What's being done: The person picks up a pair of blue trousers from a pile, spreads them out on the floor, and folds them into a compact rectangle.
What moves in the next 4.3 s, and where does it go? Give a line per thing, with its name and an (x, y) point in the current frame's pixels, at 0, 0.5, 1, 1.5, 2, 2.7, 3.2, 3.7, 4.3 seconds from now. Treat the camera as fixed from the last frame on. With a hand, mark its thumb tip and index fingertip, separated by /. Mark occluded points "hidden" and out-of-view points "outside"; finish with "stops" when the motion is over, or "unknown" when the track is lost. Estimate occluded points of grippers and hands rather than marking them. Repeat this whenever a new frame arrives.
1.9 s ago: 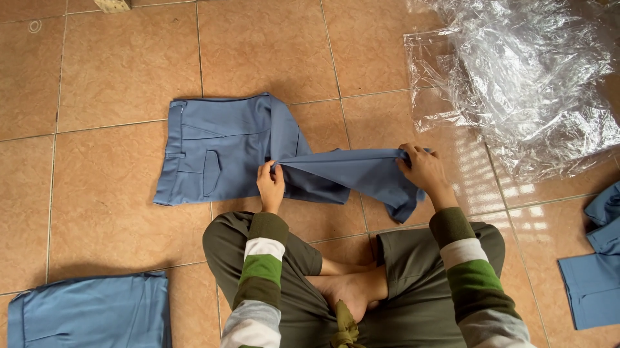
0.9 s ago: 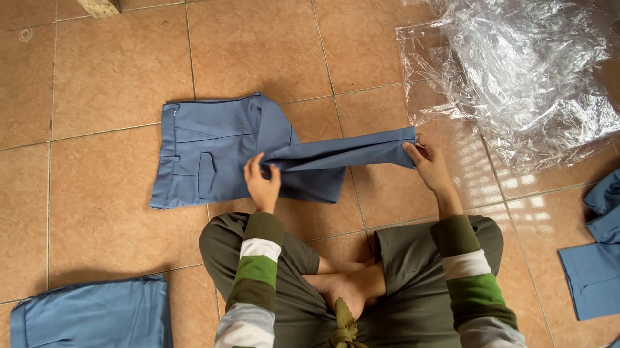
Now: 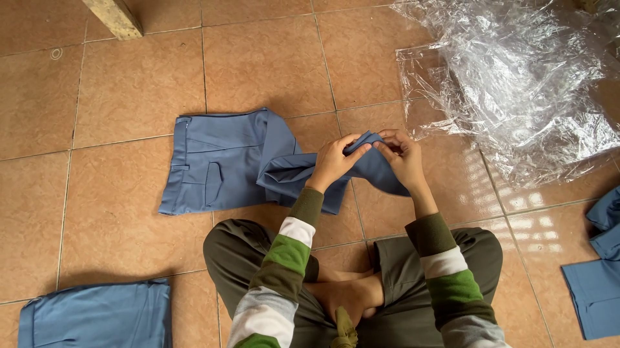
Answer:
blue trousers: (267, 161) (267, 162) (267, 161) (295, 160) (293, 151) (249, 154) (268, 147) stops
left hand: (368, 145)/(363, 138) (349, 135)/(351, 132) (351, 150)/(341, 136) (285, 173)/(276, 163) (296, 178)/(269, 163) (283, 169)/(258, 157) (274, 159)/(259, 146) (267, 167)/(261, 169) (280, 167)/(248, 161)
right hand: (374, 144)/(378, 137) (369, 152)/(375, 149) (369, 136)/(380, 139) (469, 119)/(467, 126) (465, 129)/(463, 138) (398, 172)/(406, 169) (429, 151)/(433, 148) (435, 168)/(439, 169) (422, 168)/(436, 162)

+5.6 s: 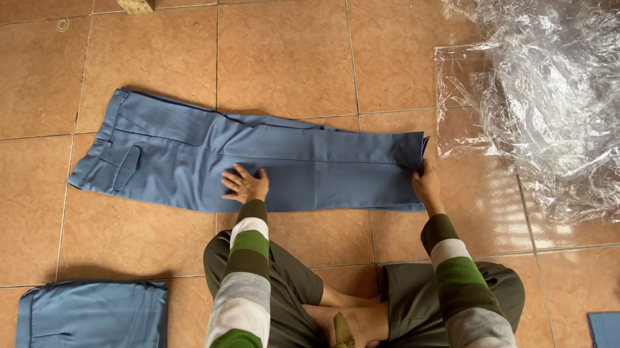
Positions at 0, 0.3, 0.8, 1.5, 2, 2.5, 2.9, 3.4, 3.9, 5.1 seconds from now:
blue trousers: (252, 160) (261, 153) (270, 155) stops
left hand: (260, 171)/(234, 166) (284, 167)/(260, 154) (287, 170)/(263, 158) (285, 177)/(263, 165) (286, 176)/(264, 162) (283, 186)/(263, 180) (289, 187)/(272, 177) (289, 188)/(270, 175) (282, 187)/(272, 176) (287, 183)/(272, 171)
right hand: (414, 171)/(419, 163) (434, 168)/(445, 159) (373, 180)/(385, 164) (377, 199)/(391, 180) (362, 184)/(377, 169) (350, 162)/(357, 151) (308, 135)/(309, 127) (307, 117)/(309, 114) (301, 123)/(308, 107) (367, 181)/(379, 165)

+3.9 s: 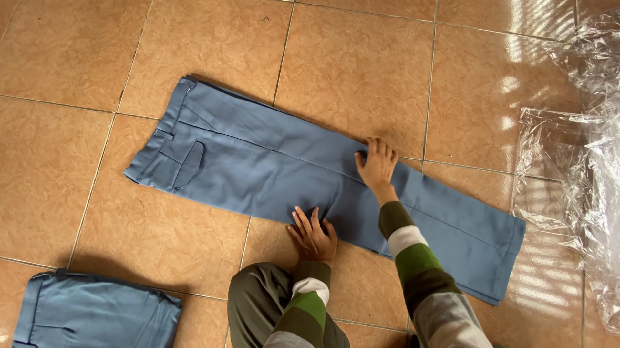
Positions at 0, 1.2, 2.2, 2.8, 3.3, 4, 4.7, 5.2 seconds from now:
blue trousers: (318, 182) (318, 182) (318, 182) (311, 179) (321, 184) (340, 187) (356, 196) (340, 197)
left hand: (325, 221)/(316, 207) (330, 218)/(318, 202) (371, 195)/(351, 171) (329, 194)/(313, 176) (324, 198)/(306, 178) (359, 212)/(348, 190) (361, 222)/(345, 199) (351, 212)/(341, 197)
right hand: (357, 154)/(369, 138) (417, 234)/(433, 219) (441, 220)/(457, 203) (484, 244)/(490, 246) (503, 228)/(503, 230) (476, 215)/(490, 207) (463, 226)/(477, 216) (399, 210)/(410, 199)

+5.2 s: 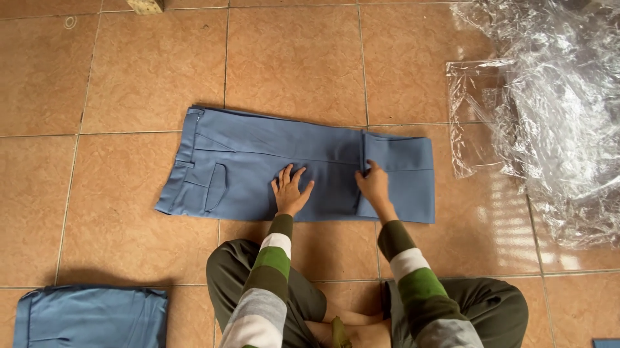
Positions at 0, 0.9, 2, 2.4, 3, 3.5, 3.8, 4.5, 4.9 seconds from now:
blue trousers: (298, 168) (285, 165) (313, 174) (313, 174) (313, 174) (313, 174) (313, 174) (313, 174) (316, 181)
left hand: (313, 182)/(304, 170) (303, 169)/(298, 169) (336, 168)/(332, 147) (347, 175)/(335, 154) (345, 181)/(328, 152) (347, 174)/(328, 153) (346, 175)/(327, 153) (323, 175)/(310, 157) (292, 181)/(271, 170)
right hand: (358, 173)/(367, 162) (351, 171)/(358, 157) (384, 169)/(399, 154) (379, 172)/(389, 153) (342, 185)/(343, 165) (419, 174)/(437, 161) (358, 185)/(363, 164) (425, 192)/(439, 186) (425, 192)/(427, 187)

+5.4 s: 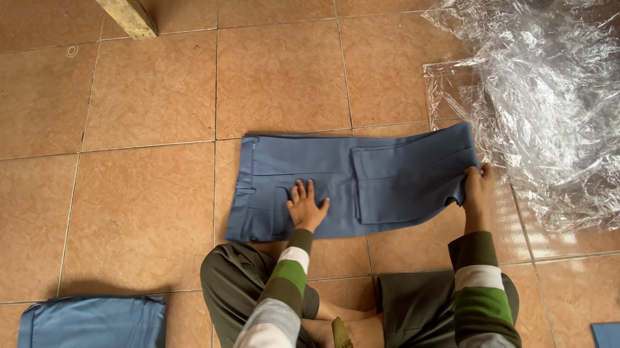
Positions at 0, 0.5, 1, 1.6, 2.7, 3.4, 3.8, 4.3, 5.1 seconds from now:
blue trousers: (351, 186) (340, 184) (330, 186) (325, 186) (347, 190) (347, 190) (347, 190) (344, 194) (391, 102)
left hand: (327, 200)/(310, 182) (343, 181)/(337, 185) (320, 174)/(316, 173) (276, 182)/(264, 178) (329, 189)/(317, 171) (328, 170)/(318, 152) (318, 174)/(295, 157) (337, 202)/(320, 182) (307, 178)/(319, 182)
right hand: (468, 169)/(472, 167) (393, 167)/(395, 162) (321, 199)/(327, 190) (345, 193)/(358, 173) (337, 197)/(344, 176) (329, 173)/(330, 157) (385, 162)/(398, 151) (382, 182)/(391, 182) (399, 140)/(386, 107)

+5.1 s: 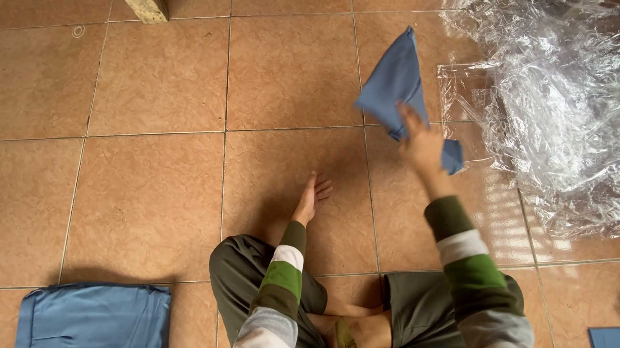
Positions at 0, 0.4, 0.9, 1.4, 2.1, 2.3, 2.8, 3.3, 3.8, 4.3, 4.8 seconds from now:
blue trousers: (403, 97) (365, 159) (354, 175) (356, 177) (356, 177) (356, 177) (355, 180) (354, 175) stops
left hand: (312, 171)/(323, 175) (326, 184)/(307, 172) (319, 213)/(299, 176) (345, 195)/(328, 174) (336, 193)/(324, 175) (336, 192)/(325, 174) (334, 190)/(323, 172) stops
right hand: (407, 136)/(397, 102) (358, 208)/(342, 182) (369, 237)/(355, 204) (354, 198)/(364, 177) (327, 175)/(326, 155) (363, 151)/(374, 132) (387, 125)/(401, 133) (386, 133)/(391, 126) (392, 121)/(412, 118) (339, 157)/(340, 137) (384, 156)/(401, 148)

